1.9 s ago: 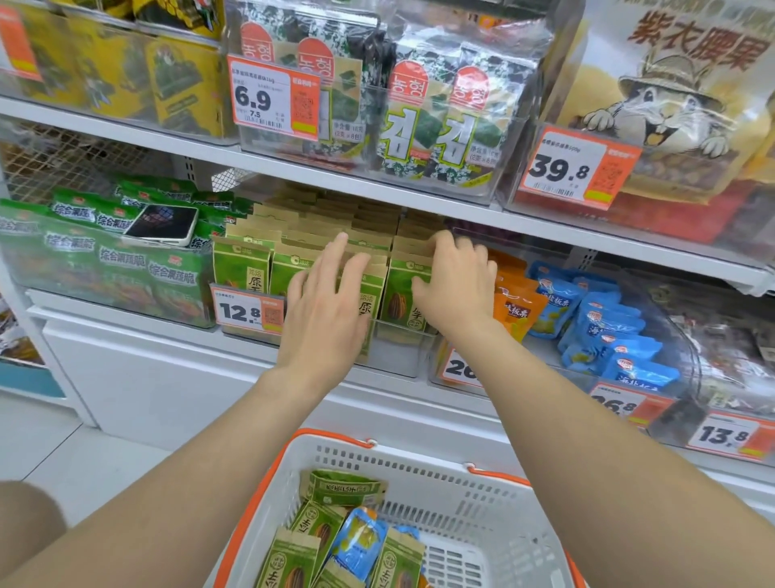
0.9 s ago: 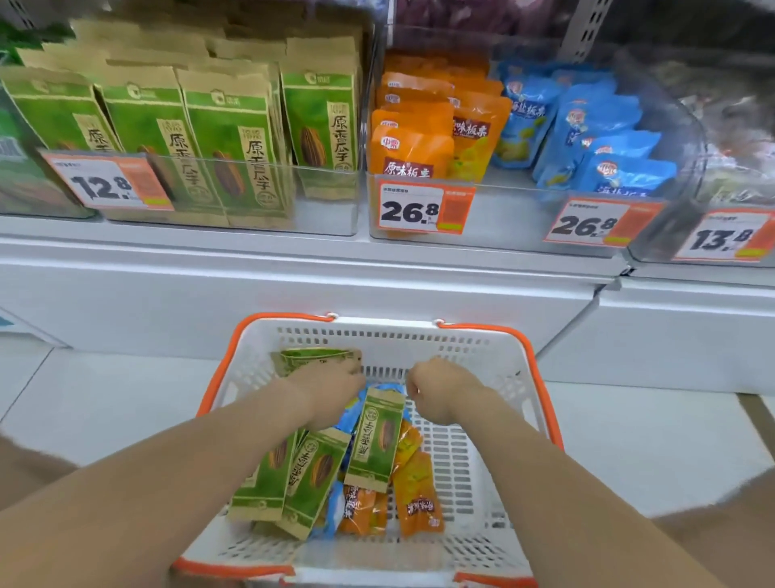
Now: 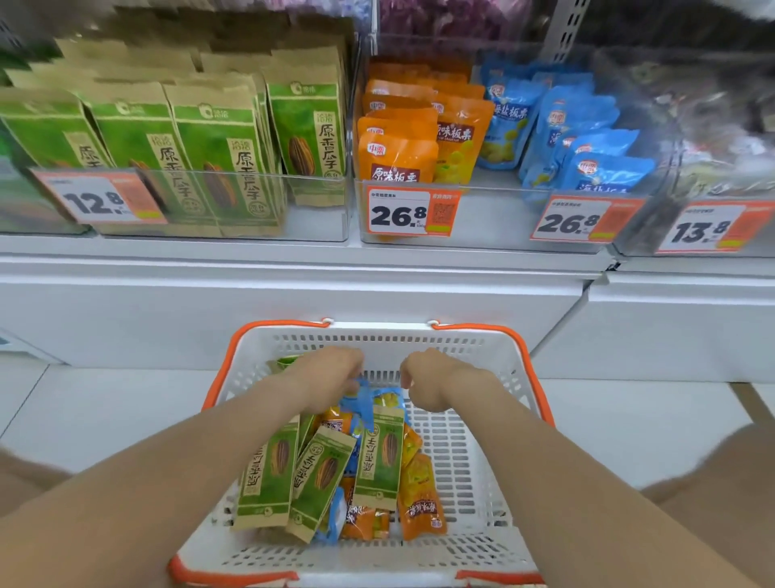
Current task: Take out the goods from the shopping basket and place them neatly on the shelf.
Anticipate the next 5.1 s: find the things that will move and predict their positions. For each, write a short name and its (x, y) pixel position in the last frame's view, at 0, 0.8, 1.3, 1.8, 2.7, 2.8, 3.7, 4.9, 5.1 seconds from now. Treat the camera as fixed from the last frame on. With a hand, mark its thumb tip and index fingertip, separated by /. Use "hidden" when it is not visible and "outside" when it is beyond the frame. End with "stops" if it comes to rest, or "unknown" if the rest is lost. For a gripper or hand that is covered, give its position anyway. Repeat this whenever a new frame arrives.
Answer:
blue chestnut pouch: (358, 402) (450, 210) (558, 91) (549, 77) (537, 101) (523, 110) (517, 129) (508, 129) (508, 129)
left hand: (355, 383)/(351, 379) (415, 232)/(410, 241) (503, 143)/(528, 41) (543, 104)/(526, 75) (536, 107)/(520, 79) (523, 119)/(509, 97) (486, 132)/(498, 91) (454, 131)/(459, 63) (469, 113)/(487, 74)
right hand: (423, 389)/(411, 383) (448, 212)/(459, 180) (583, 114)/(586, 62) (603, 125)/(625, 88) (545, 131)/(573, 91) (553, 132)/(577, 94) (568, 128)/(579, 101) (555, 138)/(577, 120) (553, 133)/(573, 100)

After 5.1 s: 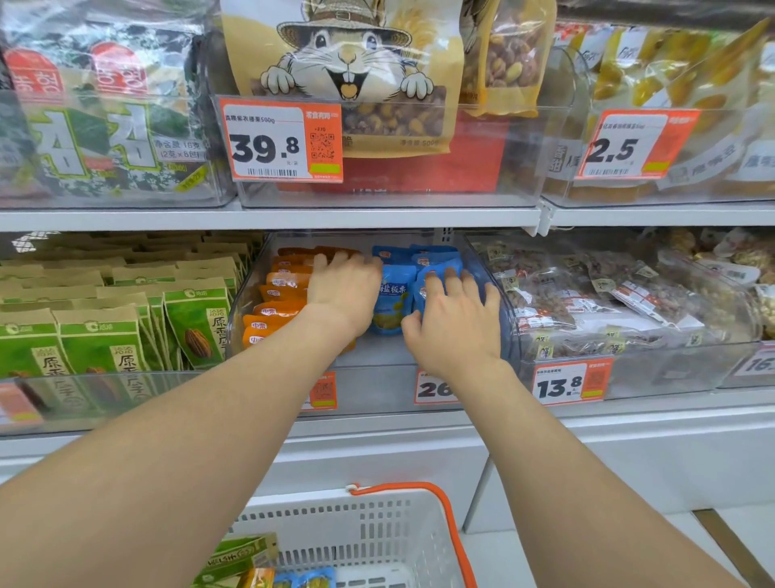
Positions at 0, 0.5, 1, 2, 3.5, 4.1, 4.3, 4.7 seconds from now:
green sunflower seed packet: hidden hidden hidden hidden outside outside outside (242, 525)
left hand: (352, 296)/(366, 265) (359, 293)/(356, 274) (358, 306)/(358, 256) (391, 286)/(391, 251) outside outside (232, 576)/(239, 552) (202, 478)/(210, 556)
right hand: (417, 313)/(434, 283) (427, 317)/(444, 293) (426, 320)/(443, 292) (417, 311)/(440, 300) outside outside (288, 552)/(291, 489) (286, 461)/(266, 483)

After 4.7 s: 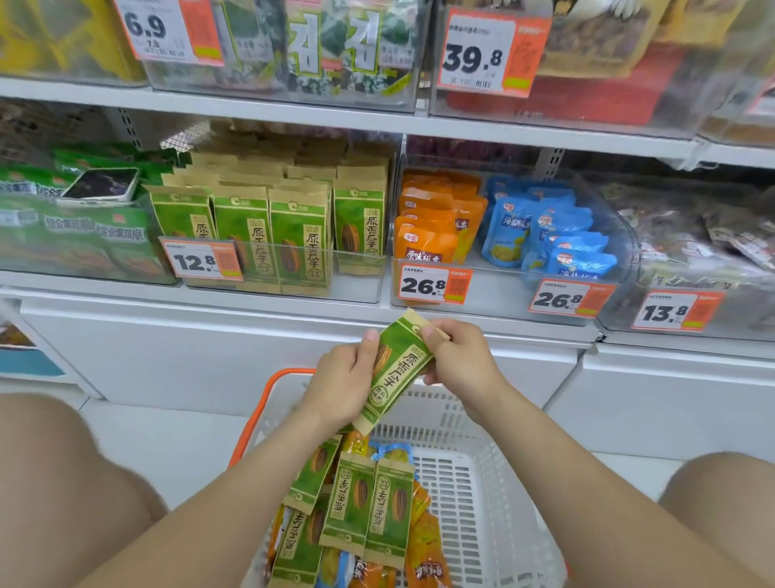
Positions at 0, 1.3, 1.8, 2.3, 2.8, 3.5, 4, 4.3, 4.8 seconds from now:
green sunflower seed packet: (395, 370) (347, 220) (346, 226) (352, 230) stops
green sunflower seed packet: (338, 418) (338, 418) (338, 418) (338, 418) (338, 418) (351, 427) (361, 416) (359, 392) (359, 335)
left hand: (374, 328)/(374, 384) (336, 225)/(316, 187) (342, 230)/(320, 177) (332, 269)/(339, 266) (306, 396)/(315, 396) (325, 439)/(337, 427) (363, 402)/(356, 405) (365, 317)/(366, 356) (363, 250)/(371, 275)
right hand: (429, 331)/(413, 344) (356, 207)/(355, 188) (350, 227)/(353, 183) (367, 299)/(364, 290) (394, 401)/(387, 403) (398, 411)/(389, 416) (343, 446)/(357, 400) (366, 367)/(372, 373) (354, 298)/(366, 305)

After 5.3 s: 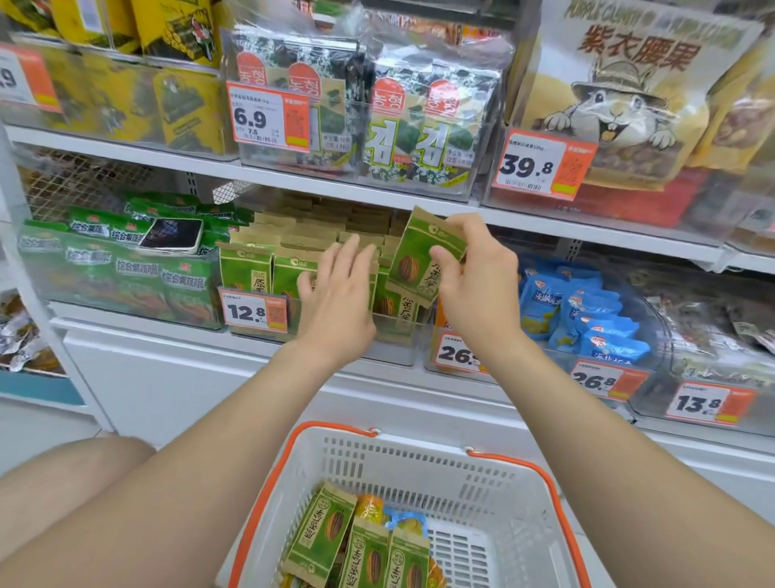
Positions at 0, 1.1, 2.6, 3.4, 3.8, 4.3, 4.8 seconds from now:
green sunflower seed packet: (424, 257) (394, 298) (391, 304) stops
orange chestnut pouch: hidden hidden outside (442, 553) (436, 497) (484, 363) (535, 288)
left hand: (359, 311)/(368, 247) (354, 308)/(367, 259) (378, 535)/(383, 541) (382, 525)/(407, 512) (454, 485)/(452, 457) (476, 349)/(462, 347) (498, 300)/(488, 277)
right hand: (439, 249)/(444, 235) (387, 298)/(409, 258) (443, 577)/(430, 568) (452, 521)/(446, 512) (463, 459)/(444, 448) (494, 349)/(523, 327) (551, 298)/(568, 278)

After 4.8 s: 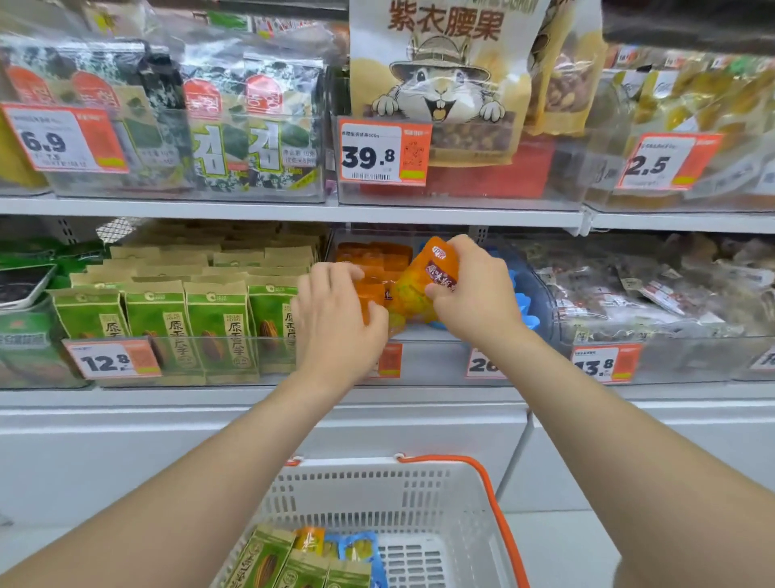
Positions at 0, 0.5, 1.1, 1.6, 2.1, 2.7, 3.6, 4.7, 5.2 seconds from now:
orange chestnut pouch: (425, 279) (404, 306) (396, 302) stops
orange chestnut pouch: outside outside outside outside outside outside (378, 496) (423, 282) (391, 315)
left hand: (371, 300)/(360, 278) (390, 314)/(363, 296) (388, 308)/(361, 282) (368, 327)/(360, 309) (351, 551)/(348, 559) outside (362, 482)/(347, 472) (363, 333)/(367, 313) (365, 319)/(360, 303)
right hand: (430, 288)/(441, 265) (408, 309)/(410, 284) (402, 308)/(422, 270) (401, 352)/(411, 351) (415, 566)/(418, 567) (437, 570)/(431, 573) (398, 496)/(415, 460) (434, 276)/(425, 260) (397, 308)/(402, 297)

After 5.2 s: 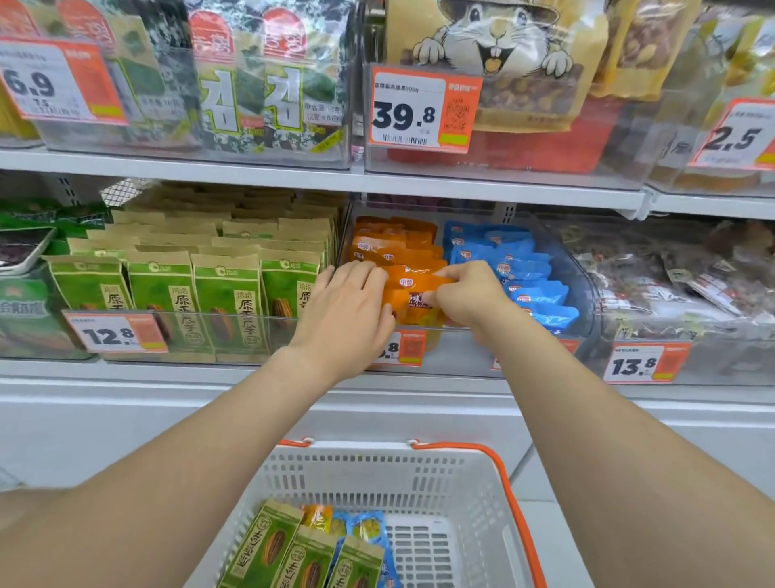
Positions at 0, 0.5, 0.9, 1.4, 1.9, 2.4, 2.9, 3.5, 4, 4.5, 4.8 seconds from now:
blue chestnut pouch: (366, 529) (366, 529) (366, 529) (366, 529) (366, 529) (387, 548) (414, 502) (419, 434) (495, 287) (484, 268) (481, 293)
left hand: (388, 303)/(381, 285) (380, 310)/(375, 274) (355, 339)/(351, 331) (363, 503)/(357, 491) (365, 537)/(371, 510) (381, 548)/(382, 512) (390, 483)/(380, 489) (428, 439)/(421, 416) (500, 305)/(481, 282) (470, 268)/(470, 233) (466, 276)/(467, 253)
right hand: (421, 292)/(427, 280) (419, 300)/(442, 281) (407, 307)/(399, 235) (413, 484)/(390, 447) (431, 518)/(418, 504) (432, 500)/(419, 492) (443, 482)/(444, 473) (431, 437)/(428, 427) (537, 307)/(522, 284) (558, 284)/(542, 264) (547, 271)/(545, 248)

